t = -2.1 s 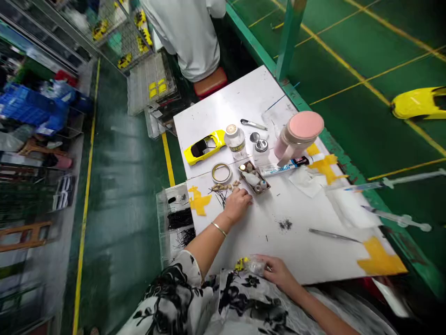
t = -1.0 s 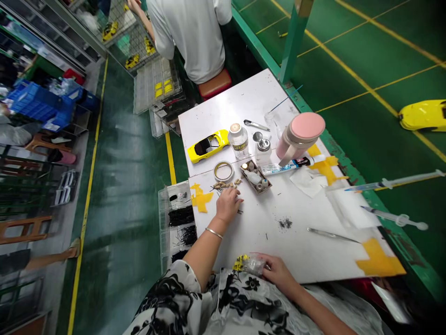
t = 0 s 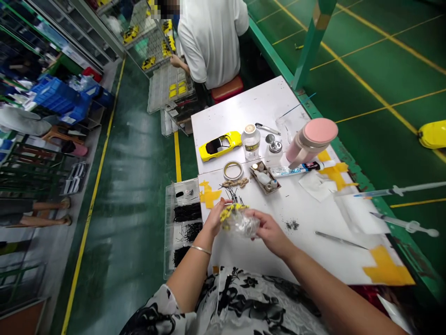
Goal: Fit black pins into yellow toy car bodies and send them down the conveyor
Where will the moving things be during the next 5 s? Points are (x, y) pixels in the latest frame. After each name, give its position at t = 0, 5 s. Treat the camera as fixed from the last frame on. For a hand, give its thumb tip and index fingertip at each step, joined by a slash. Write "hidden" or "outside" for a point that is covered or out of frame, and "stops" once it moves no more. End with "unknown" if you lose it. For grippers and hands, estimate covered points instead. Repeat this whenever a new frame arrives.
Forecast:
clear plastic bag of small parts: (238, 221) (260, 207)
left hand: (223, 195)/(234, 204) (301, 258)/(294, 251)

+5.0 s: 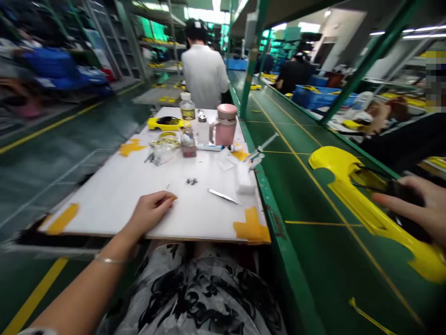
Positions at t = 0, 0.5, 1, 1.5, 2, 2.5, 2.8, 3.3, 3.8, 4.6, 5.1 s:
yellow toy car body: hidden hidden (159, 206) (161, 203) (165, 203) (163, 202) (161, 202) (162, 202) (170, 204) stops
syringe with purple needle: (256, 161) (256, 161) (256, 161) (256, 161) (260, 159) (265, 158) (218, 171) (194, 178) (195, 176) (133, 190) (128, 198)

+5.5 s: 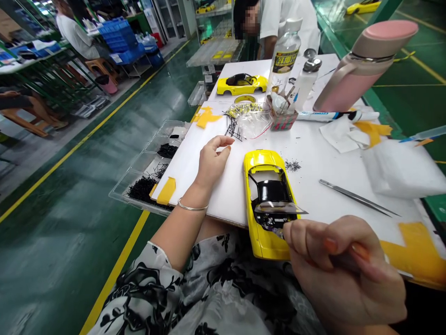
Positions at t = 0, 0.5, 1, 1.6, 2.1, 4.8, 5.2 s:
syringe with purple needle: (334, 255) (335, 254) (382, 240) (373, 235) (419, 206) outside outside
left hand: (228, 149)/(234, 143) (227, 150)/(233, 144) (228, 149)/(232, 143) (227, 149)/(231, 143) (229, 148)/(230, 143) (234, 140)/(237, 140) (234, 136)/(235, 137)
right hand: (358, 244)/(337, 258) (352, 245)/(328, 260) (428, 221)/(405, 236) (407, 210)/(387, 229) outside unknown

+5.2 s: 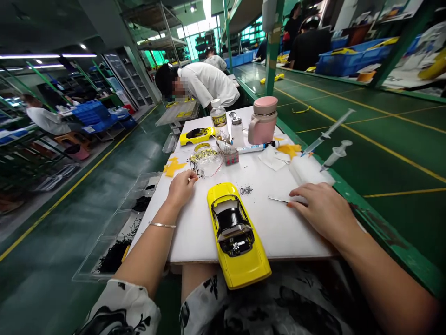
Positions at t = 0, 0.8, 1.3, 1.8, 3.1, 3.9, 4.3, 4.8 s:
metal tweezers: (291, 201) (281, 263) (270, 260) (261, 246) (255, 263) (267, 266) (263, 263) (303, 220)
thin black plastic pin: (196, 177) (245, 274) (245, 268) (244, 247) hidden hidden hidden hidden
left hand: (196, 179)/(197, 180) (241, 279)/(247, 279) (237, 276)/(240, 277) (212, 244)/(208, 241) (228, 246)/(211, 212) (228, 247)/(211, 214) stops
right hand: (291, 200)/(290, 199) (257, 269)/(257, 261) (257, 260)/(253, 265) (256, 246)/(252, 247) (262, 244)/(252, 244) (264, 251)/(253, 243) (260, 249)/(252, 245) (291, 215)/(277, 218)

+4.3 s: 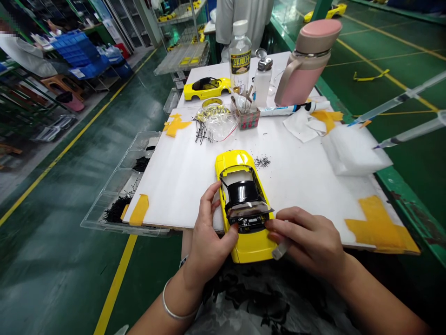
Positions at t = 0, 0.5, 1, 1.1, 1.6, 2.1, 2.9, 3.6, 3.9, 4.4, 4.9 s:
metal tweezers: (282, 248) (355, 208) (382, 194) (383, 178) (305, 153) (301, 155) (302, 156) (300, 157) (300, 158) (309, 163) (321, 231)
left hand: (236, 222)/(220, 185) (235, 222)/(217, 185) (240, 220)/(222, 185) (240, 221)/(224, 188) (224, 202)/(221, 186) (219, 194)/(219, 184) stops
right hand: (275, 229)/(265, 224) (325, 197)/(302, 198) (328, 195)/(321, 199) (321, 182)/(319, 185) (275, 159)/(274, 157) (274, 162)/(273, 162) (275, 162)/(274, 163) (274, 162)/(273, 164) (275, 163)/(272, 164) (279, 165)/(276, 166) (292, 210)/(274, 207)

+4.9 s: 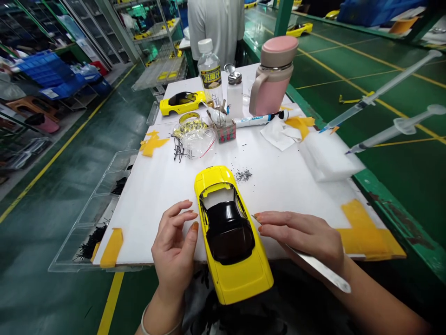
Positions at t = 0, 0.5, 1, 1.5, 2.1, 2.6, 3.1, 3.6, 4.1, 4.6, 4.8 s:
metal tweezers: (307, 258) (304, 267) (317, 250) (305, 253) (305, 257) (314, 244) (302, 204) (293, 207) stops
left hand: (195, 224)/(197, 216) (195, 224)/(197, 217) (196, 224)/(197, 217) (196, 224)/(197, 217) (218, 203)/(227, 199) (260, 196)/(260, 207) (201, 152)/(210, 160) (183, 150)/(195, 158) (179, 148)/(193, 156) stops
right hand: (276, 231)/(255, 233) (273, 240)/(251, 236) (277, 227)/(265, 231) (271, 230)/(255, 232) (275, 234)/(255, 233) (273, 226)/(265, 227) (269, 204)/(267, 202) (267, 206)/(262, 210) (268, 205)/(265, 206) stops

